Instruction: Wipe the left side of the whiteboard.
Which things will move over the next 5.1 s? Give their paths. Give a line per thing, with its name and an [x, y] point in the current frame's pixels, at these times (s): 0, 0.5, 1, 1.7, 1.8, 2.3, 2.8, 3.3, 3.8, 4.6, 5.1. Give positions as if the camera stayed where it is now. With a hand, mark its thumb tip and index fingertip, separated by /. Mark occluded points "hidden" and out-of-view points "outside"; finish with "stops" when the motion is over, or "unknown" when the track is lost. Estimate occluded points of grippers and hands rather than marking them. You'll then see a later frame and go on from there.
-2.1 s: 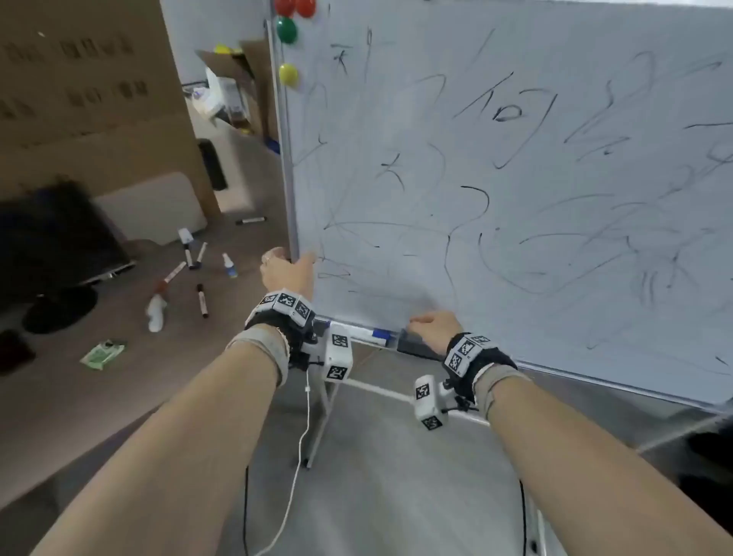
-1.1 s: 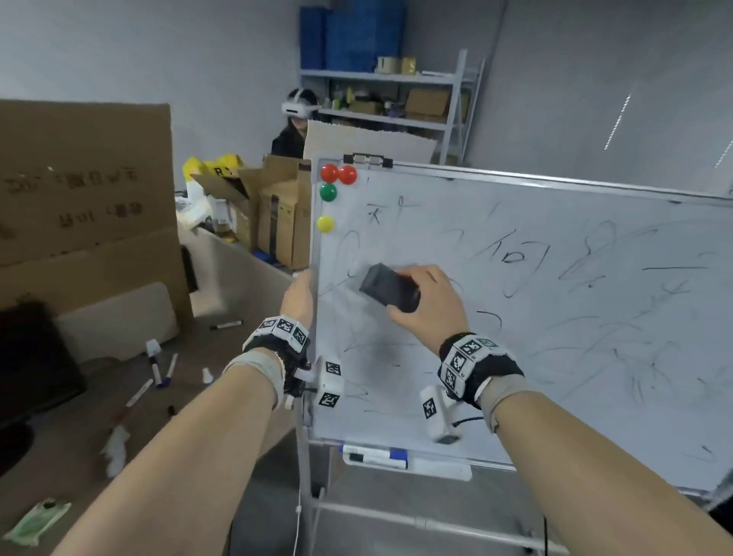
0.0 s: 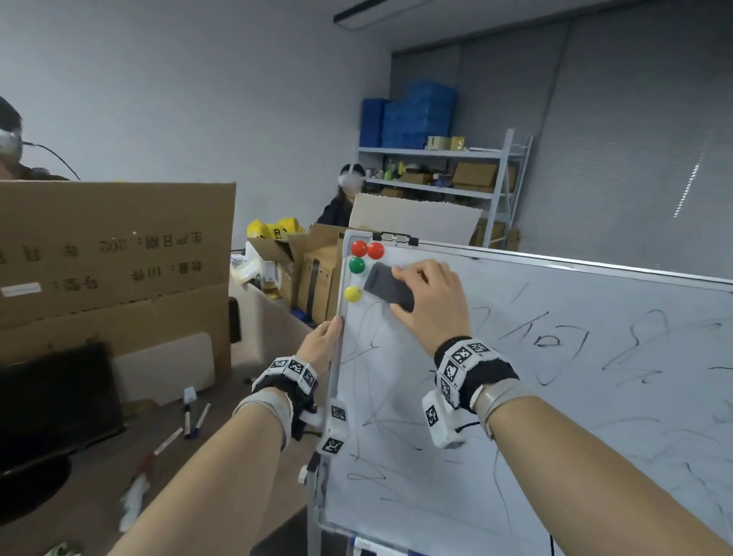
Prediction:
dark grey board eraser: [391, 288] [368, 345] [347, 398] [353, 506] [355, 468] [385, 515] [389, 457] [414, 391] [449, 398] [425, 492] [466, 416]
left hand: [340, 315]/[342, 321] [335, 322]/[347, 342] [318, 359]/[340, 387] [309, 416]/[321, 445] [314, 413]/[333, 437] [327, 414]/[336, 438] [329, 410]/[337, 425] [326, 415]/[325, 426] [323, 422]/[321, 431] [329, 429]/[319, 434] [352, 455]/[321, 465]
right hand: [396, 305]/[403, 271] [374, 369]/[375, 336] [354, 425]/[352, 391] [358, 539]/[354, 500] [361, 495]/[361, 462] [397, 542]/[387, 508] [398, 479]/[397, 448] [420, 408]/[421, 380] [457, 414]/[464, 386] [441, 508]/[427, 480] [475, 430]/[470, 400]

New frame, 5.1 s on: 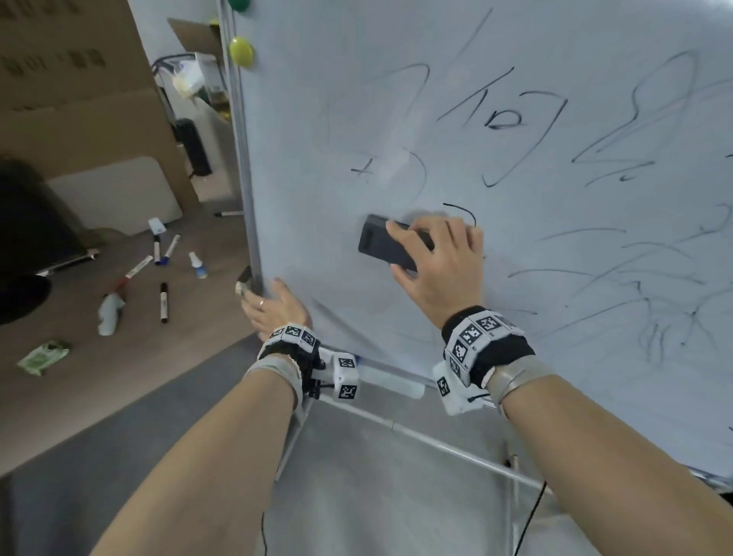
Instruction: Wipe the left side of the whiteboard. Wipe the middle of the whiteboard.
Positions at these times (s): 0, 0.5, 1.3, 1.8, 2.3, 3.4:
dark grey board eraser: [392, 243] [354, 353] [407, 340] [388, 351] [440, 270] [455, 291]
left hand: [274, 281]/[245, 290] [308, 348]/[304, 359] [353, 366]/[347, 371] [358, 367]/[352, 365] [358, 384]/[344, 380] [357, 384]/[346, 381]
right hand: [402, 259]/[399, 224] [368, 368]/[353, 341] [416, 361]/[409, 329] [402, 369]/[390, 341] [449, 287]/[456, 257] [462, 310]/[469, 282]

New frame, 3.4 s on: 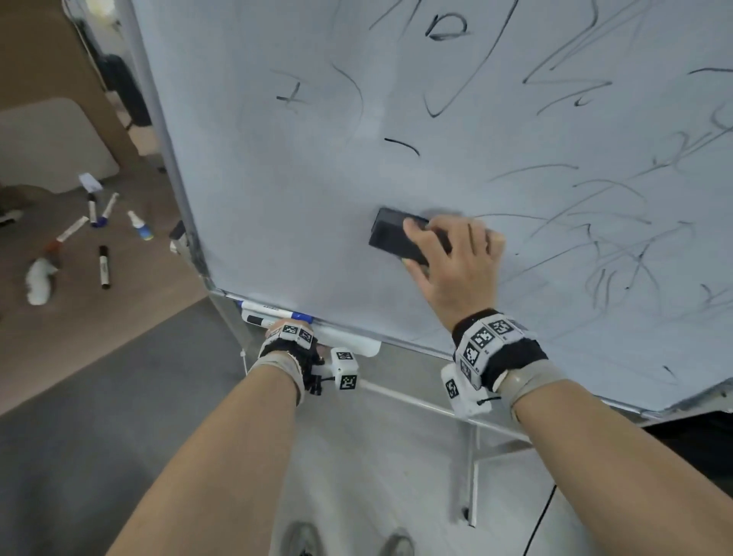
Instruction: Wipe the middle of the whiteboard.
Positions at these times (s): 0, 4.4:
dark grey board eraser: [403, 236] [502, 302]
left hand: [311, 341]/[301, 338] [419, 340]/[418, 341]
right hand: [411, 257]/[417, 225] [509, 316]/[513, 288]

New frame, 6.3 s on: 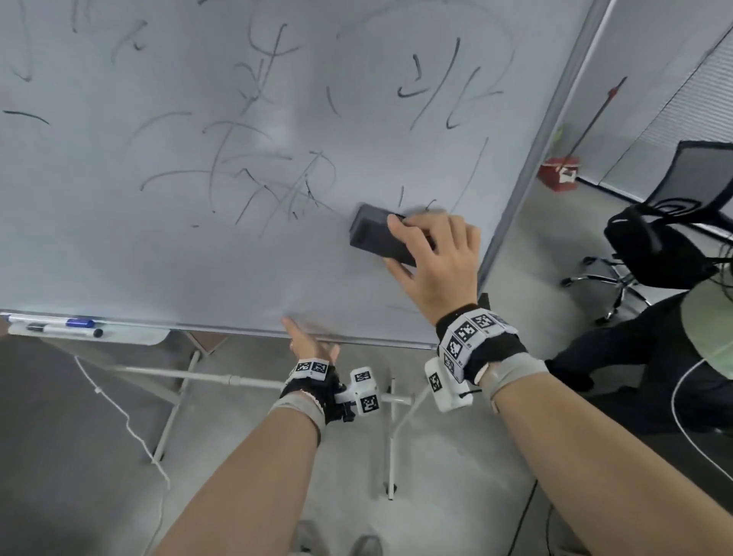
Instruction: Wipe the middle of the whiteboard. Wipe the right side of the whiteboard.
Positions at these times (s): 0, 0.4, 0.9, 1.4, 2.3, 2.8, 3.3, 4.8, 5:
dark grey board eraser: [384, 235] [386, 298] [405, 324] [413, 215] [421, 238] [396, 210] [327, 257] [208, 180] [198, 246]
left hand: [285, 312]/[304, 325] [282, 311]/[291, 333] [277, 321]/[286, 339] [284, 309]/[293, 334] [247, 273]/[242, 319] [236, 275]/[239, 320] [205, 291]/[214, 326] [120, 266]/[119, 286] [88, 262]/[107, 289]
right hand: [393, 253]/[398, 220] [394, 315]/[396, 284] [420, 338]/[415, 319] [420, 234]/[432, 201] [419, 255]/[450, 226] [389, 232]/[422, 201] [335, 282]/[342, 246] [228, 201]/[220, 157] [220, 264]/[201, 230]

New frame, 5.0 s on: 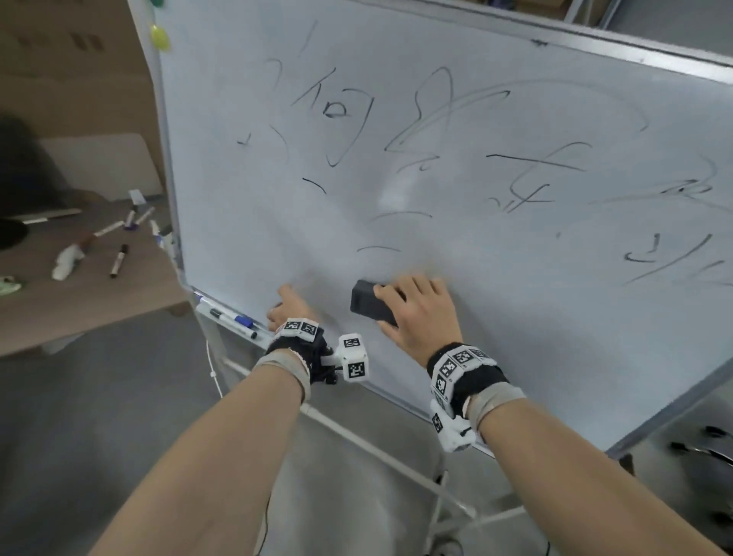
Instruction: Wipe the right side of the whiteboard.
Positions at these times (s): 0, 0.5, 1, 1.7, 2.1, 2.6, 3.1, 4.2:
dark grey board eraser: [377, 303] [350, 263] [436, 201] [416, 258] [463, 276] outside [664, 244] [722, 174]
left hand: [289, 286]/[284, 307] [289, 273]/[290, 289] [319, 253]/[295, 277] [342, 245]/[333, 261] [365, 248]/[313, 265] [428, 233]/[373, 253] [404, 219]/[352, 244] [371, 217]/[335, 245]
right hand: [386, 322]/[386, 291] [362, 279]/[357, 245] [441, 226]/[457, 185] [419, 286]/[431, 247] [464, 300]/[485, 264] [720, 266]/outside [639, 258]/[699, 254] [676, 181]/outside

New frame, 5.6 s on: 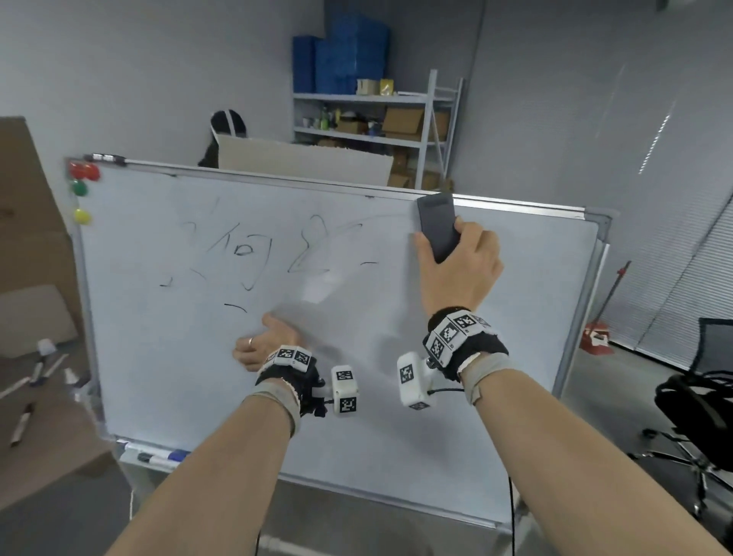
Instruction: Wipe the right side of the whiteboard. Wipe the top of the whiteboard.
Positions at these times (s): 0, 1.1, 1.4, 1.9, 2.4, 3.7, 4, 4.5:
dark grey board eraser: [439, 226] [326, 284] [358, 247] [297, 253] [246, 286] [280, 265] [224, 278] [236, 227]
left hand: [264, 317]/[245, 340] [217, 332]/[203, 341] [192, 329]/[189, 350] [166, 317]/[162, 342] [159, 316]/[154, 347] [167, 327]/[157, 340] [145, 333]/[148, 337] [158, 319]/[147, 340]
right hand: [418, 236]/[454, 232] [324, 305]/[339, 276] [351, 263]/[375, 241] [295, 268]/[313, 241] [250, 304]/[247, 270] [272, 279]/[296, 259] [223, 297]/[231, 267] [234, 241]/[249, 211]

